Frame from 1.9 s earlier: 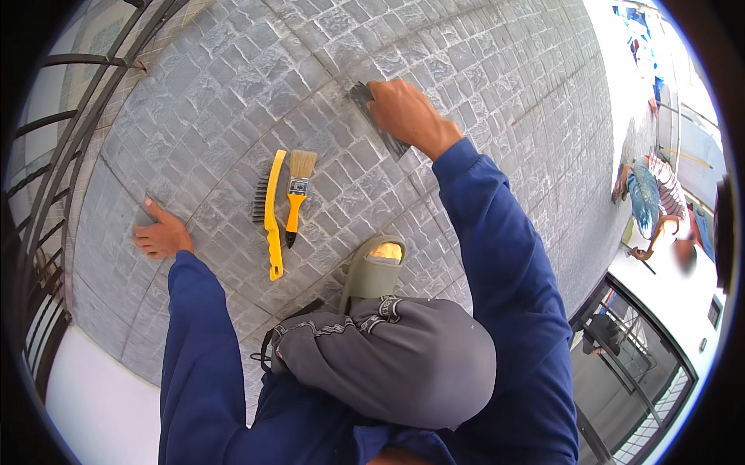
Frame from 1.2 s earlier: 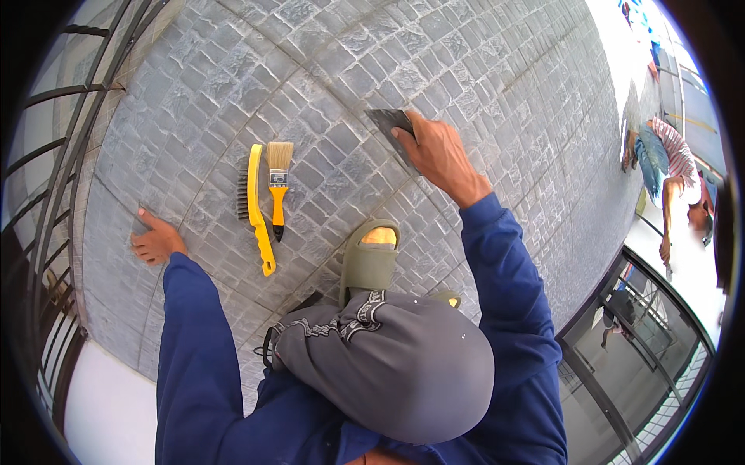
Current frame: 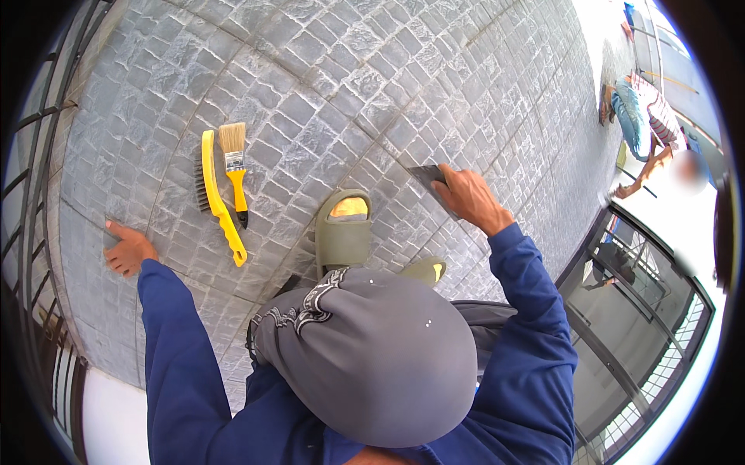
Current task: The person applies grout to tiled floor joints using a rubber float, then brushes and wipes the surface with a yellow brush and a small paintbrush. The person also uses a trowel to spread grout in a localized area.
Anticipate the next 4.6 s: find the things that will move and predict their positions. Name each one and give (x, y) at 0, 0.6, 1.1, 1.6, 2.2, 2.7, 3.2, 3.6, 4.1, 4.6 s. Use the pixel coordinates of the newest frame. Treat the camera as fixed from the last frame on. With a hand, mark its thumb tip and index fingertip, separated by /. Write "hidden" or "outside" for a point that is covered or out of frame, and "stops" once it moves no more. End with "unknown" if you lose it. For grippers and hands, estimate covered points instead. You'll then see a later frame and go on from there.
dark flat scraper blade: (432, 185) (326, 83) (366, 129) (456, 193) (384, 139) (446, 207) (480, 195) (473, 192) (482, 197) (444, 199)
left hand: (108, 221)/(106, 253) (107, 223)/(103, 254) (107, 222)/(104, 253) (103, 220)/(103, 253) (103, 221)/(102, 257) (101, 222)/(101, 256) (96, 220)/(96, 255) (101, 220)/(100, 255) (93, 214)/(91, 244) (66, 172)/(66, 174)
right hand: (433, 183)/(441, 176) (330, 90)/(342, 82) (383, 137)/(389, 135) (459, 195)/(467, 190) (391, 149)/(402, 144) (463, 216)/(463, 213) (486, 198)/(492, 195) (476, 191)/(484, 188) (485, 208)/(492, 203) (446, 210)/(450, 203)

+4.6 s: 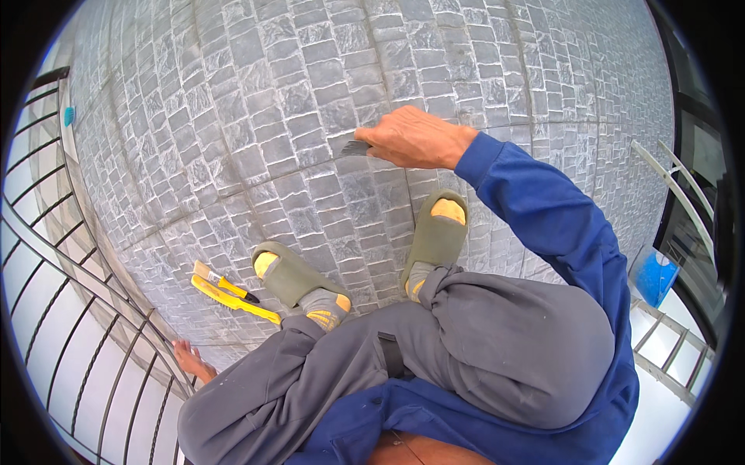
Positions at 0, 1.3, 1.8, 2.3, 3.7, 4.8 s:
dark flat scraper blade: (356, 148) (409, 158) (418, 169) (423, 194) (404, 222) (404, 220)
small yellow-handled paintbrush: (222, 282) (221, 282) (202, 288) (154, 229) (278, 161) (235, 178)
left hand: (171, 340)/(177, 337) (241, 284)/(231, 291) (214, 286)/(216, 289) (166, 241)/(164, 241) (276, 191)/(270, 182) (226, 196)/(223, 184)
right hand: (373, 152)/(371, 140) (405, 142)/(412, 142) (417, 151)/(420, 151) (425, 175)/(426, 177) (399, 208)/(401, 201) (401, 209)/(403, 199)

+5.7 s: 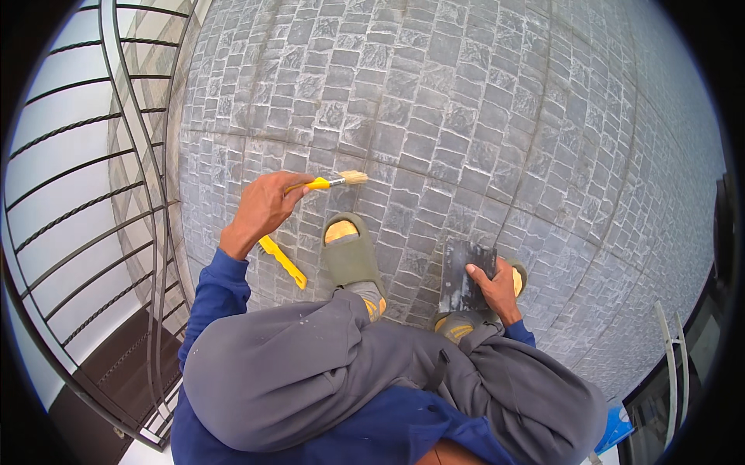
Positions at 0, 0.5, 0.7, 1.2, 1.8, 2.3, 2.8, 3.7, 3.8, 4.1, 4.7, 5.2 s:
small yellow-handled paintbrush: (324, 184) (256, 149) (257, 154) (210, 151) (182, 149) (171, 155) (192, 142) (215, 109) (219, 141) (259, 98) (349, 62) (372, 172)
left hand: (291, 177)/(294, 167) (248, 162)/(248, 149) (234, 165)/(235, 154) (202, 163)/(200, 154) (176, 160)/(175, 153) (167, 162)/(165, 155) (190, 158)/(184, 148) (207, 128)/(210, 118) (209, 139)/(212, 132) (241, 114)/(245, 99) (333, 66)/(332, 63) (351, 190)/(353, 190)

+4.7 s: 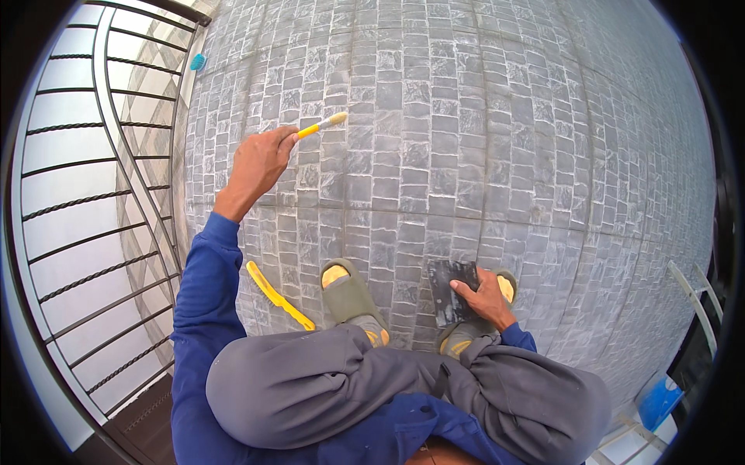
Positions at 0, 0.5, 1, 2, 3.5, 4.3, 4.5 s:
dark flat scraper blade: (453, 292) (451, 283) (439, 266) (513, 226) (530, 320) stops
small yellow-handled paintbrush: (311, 129) (351, 219) (366, 202) (535, 244) (539, 326) stops
long yellow wire brush: (277, 299) (277, 299) (277, 299) hidden (389, 125) (513, 227) (527, 237)
left hand: (296, 136)/(296, 134) (334, 237)/(337, 238) (357, 224)/(362, 223) (361, 233)/(357, 228) (439, 168)/(448, 157) (349, 232)/(345, 232) (353, 335)/(351, 336)
right hand: (453, 283)/(457, 274) (450, 274)/(451, 272) (443, 267)/(443, 263) (526, 240)/(527, 237) (420, 211)/(436, 188) (541, 252)/(549, 250) (551, 254)/(558, 251)

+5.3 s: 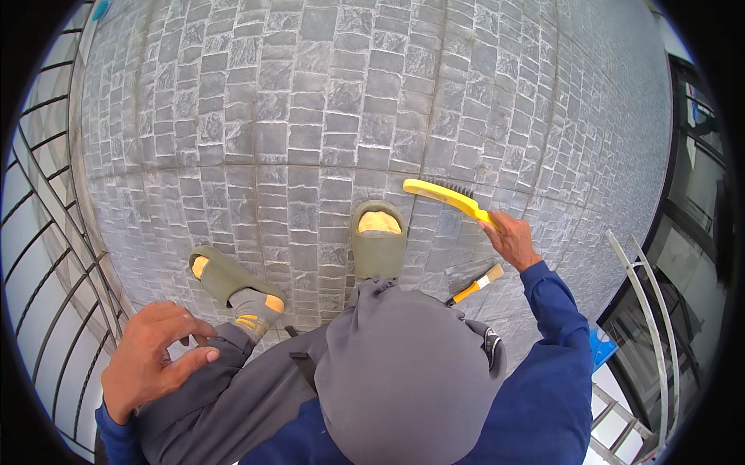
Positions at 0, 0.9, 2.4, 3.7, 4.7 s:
long yellow wire brush: (458, 201) (276, 172) (188, 177) (212, 170) (169, 171)
left hand: (214, 359)/(204, 338) (144, 388)/(113, 337) (164, 404)/(156, 395) (165, 407)/(161, 392) (165, 408)/(163, 395)
right hand: (474, 221)/(485, 217) (304, 191)/(327, 182) (208, 189)/(207, 172) (250, 185)/(220, 171) (207, 187)/(185, 173)

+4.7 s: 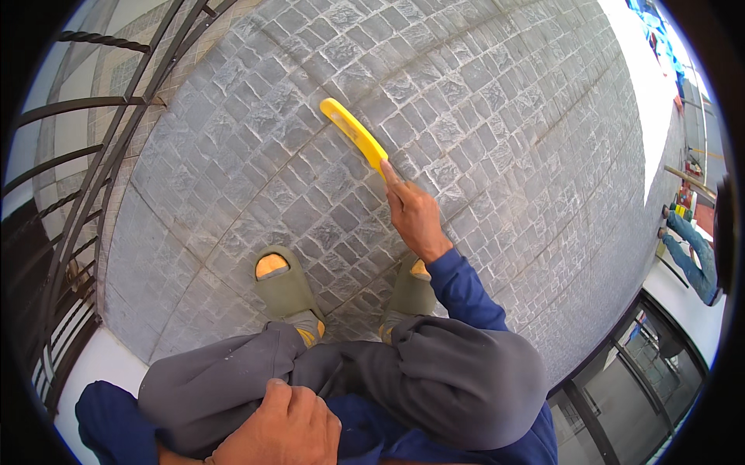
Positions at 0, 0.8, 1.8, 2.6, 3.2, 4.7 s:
long yellow wire brush: (365, 143) (375, 155) (380, 159) (323, 97) (261, 27) (365, 149)
left hand: (308, 436)/(301, 417) (306, 437)/(297, 419) (308, 435)/(298, 417) (311, 432)/(303, 412) (306, 427)/(294, 403) (317, 432)/(310, 412)
right hand: (389, 199)/(386, 169) (399, 205)/(395, 176) (407, 201)/(404, 173) (355, 129)/(350, 102) (276, 56)/(272, 33) (386, 199)/(386, 167)

